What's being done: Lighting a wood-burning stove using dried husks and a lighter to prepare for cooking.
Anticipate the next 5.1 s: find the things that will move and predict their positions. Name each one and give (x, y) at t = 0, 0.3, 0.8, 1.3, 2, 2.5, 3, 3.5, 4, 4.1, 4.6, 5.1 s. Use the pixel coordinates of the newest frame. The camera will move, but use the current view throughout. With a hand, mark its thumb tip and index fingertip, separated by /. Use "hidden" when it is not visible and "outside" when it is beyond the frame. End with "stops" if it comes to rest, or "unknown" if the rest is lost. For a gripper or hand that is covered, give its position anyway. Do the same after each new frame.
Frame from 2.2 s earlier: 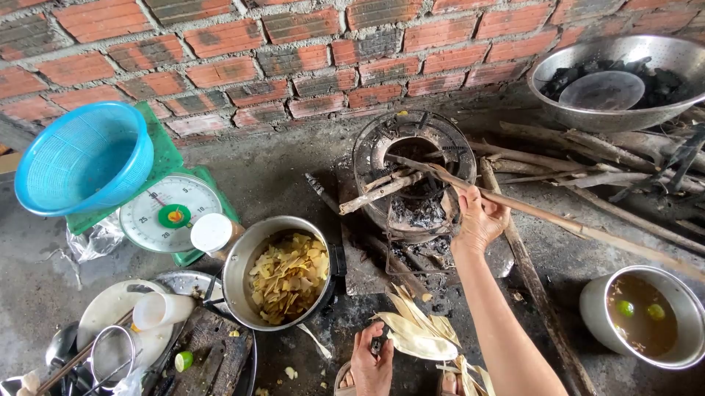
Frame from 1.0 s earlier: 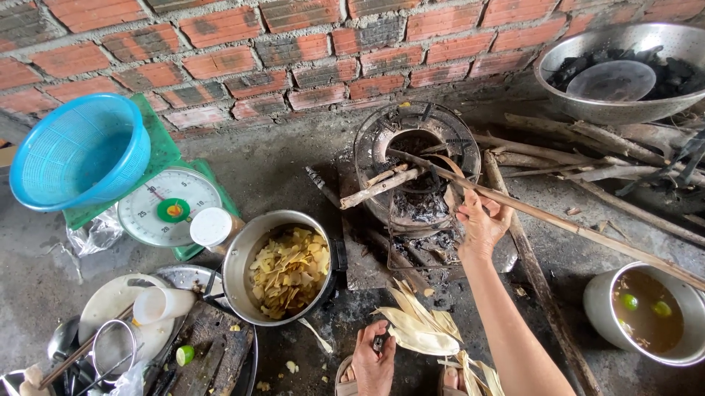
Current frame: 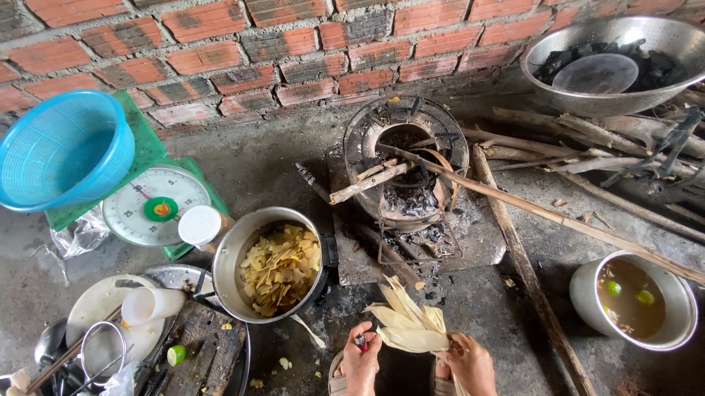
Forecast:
bunch of dried corn husks: (412, 327) (404, 330) (413, 335) (456, 307) (476, 310) (480, 314) (475, 313) (473, 311) (475, 312) (474, 311) (473, 306) (470, 299)
red lighter: (361, 342) (362, 349) (361, 341) (371, 318) (392, 303) (393, 298) (397, 297) (396, 297) (397, 298) (396, 298) (395, 300) (396, 306)
left hand: (378, 337)/(373, 326) (378, 334)/(376, 338) (383, 332)/(379, 326) (384, 327)/(385, 296) (382, 286)/(404, 303) (393, 283)/(393, 314) (391, 288)/(400, 307) (388, 285)/(401, 312) (389, 285)/(404, 311) (389, 285)/(401, 314) (379, 283)/(406, 309) (383, 288)/(407, 318)
right hand: (441, 355)/(449, 339) (433, 362)/(439, 350) (439, 367)/(445, 338) (495, 348)/(497, 339) (523, 342)/(527, 324) (536, 344)/(536, 336) (528, 339)/(523, 332) (527, 337)/(521, 338) (526, 337)/(521, 336) (522, 338)/(521, 328) (520, 338)/(522, 319) (527, 331)/(511, 338)

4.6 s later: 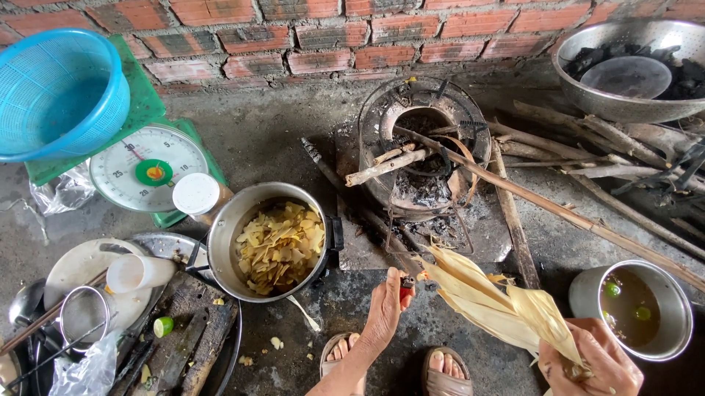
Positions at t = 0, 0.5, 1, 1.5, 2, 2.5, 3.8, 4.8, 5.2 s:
bunch of dried corn husks: (499, 305) (498, 298) (498, 287) (486, 295) (485, 298) (478, 298) (462, 283) (446, 217) (448, 217)
red lighter: (407, 289) (406, 296) (418, 312) (444, 324) (443, 323) (445, 324) (426, 298) (401, 320) (383, 348)
left hand: (391, 271)/(416, 299) (395, 276)/(416, 308) (413, 297)/(421, 326) (467, 328)/(456, 299) (471, 327)/(467, 303) (472, 328)/(464, 308) (449, 294)/(449, 302) (423, 314)/(421, 303) (398, 346)/(392, 327)
right hand: (543, 340)/(546, 321) (552, 335)/(535, 341) (540, 319)/(536, 308) (530, 324)/(526, 317) (525, 324)/(522, 319) (513, 329)/(517, 330) (481, 309)/(488, 292) (456, 234)/(463, 226) (460, 235)/(464, 227)

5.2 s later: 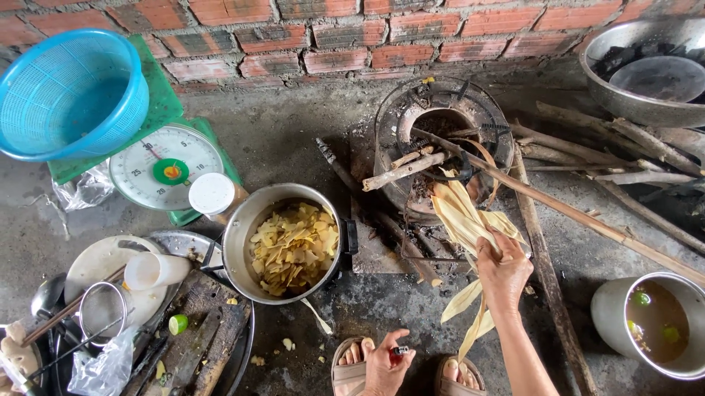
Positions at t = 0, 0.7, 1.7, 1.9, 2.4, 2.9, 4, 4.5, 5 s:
bunch of dried corn husks: (469, 223) (466, 217) (444, 211) (441, 212) (441, 211) (433, 214) stops
right hand: (481, 242)/(485, 233) (474, 231)/(473, 232) (449, 218)/(461, 214) (447, 219)/(458, 218) (449, 202)/(459, 200) (441, 187)/(457, 192) (444, 201)/(456, 200) (445, 198)/(451, 193) (458, 250)/(457, 251)

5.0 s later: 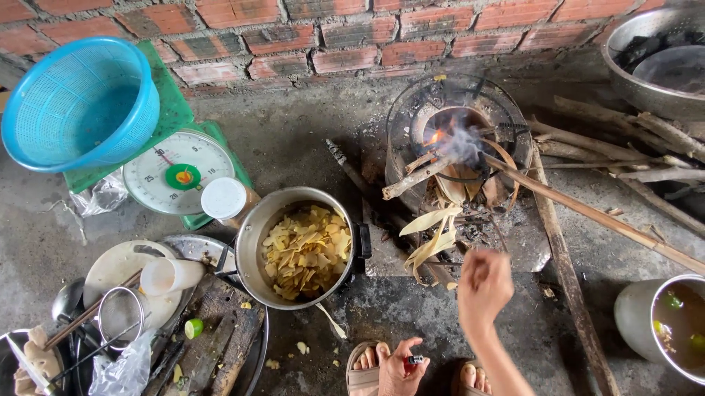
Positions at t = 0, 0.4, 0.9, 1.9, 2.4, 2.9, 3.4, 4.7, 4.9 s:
thick stick with charred tip: (389, 216) (388, 215) (413, 259) (460, 322) (482, 317) (513, 309) (499, 292) (611, 196) (594, 182)
right hand: (474, 255)/(472, 255) (429, 280)/(445, 269) (458, 328)/(472, 315) (489, 376)/(499, 358) unknown

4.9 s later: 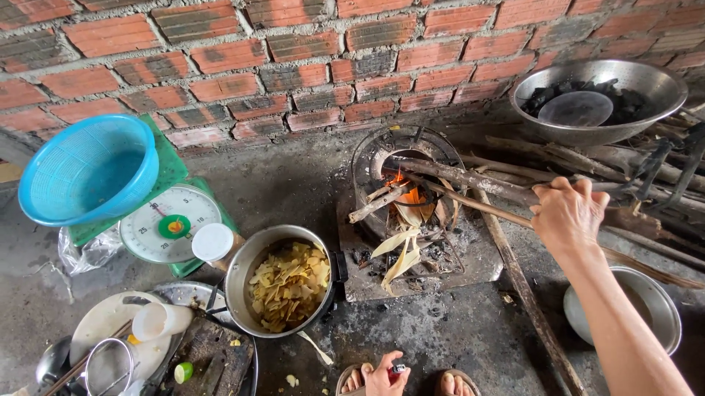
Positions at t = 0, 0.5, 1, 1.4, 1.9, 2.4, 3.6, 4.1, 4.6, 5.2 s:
right hand: (542, 217)/(537, 193) (532, 198)/(527, 181) (521, 208)/(526, 177) (513, 201)/(527, 165) (520, 338)/(527, 324) (554, 355)/(566, 347) (425, 240)/(425, 247) (409, 234)/(412, 241) (406, 227)/(414, 245) (412, 221)/(413, 226)

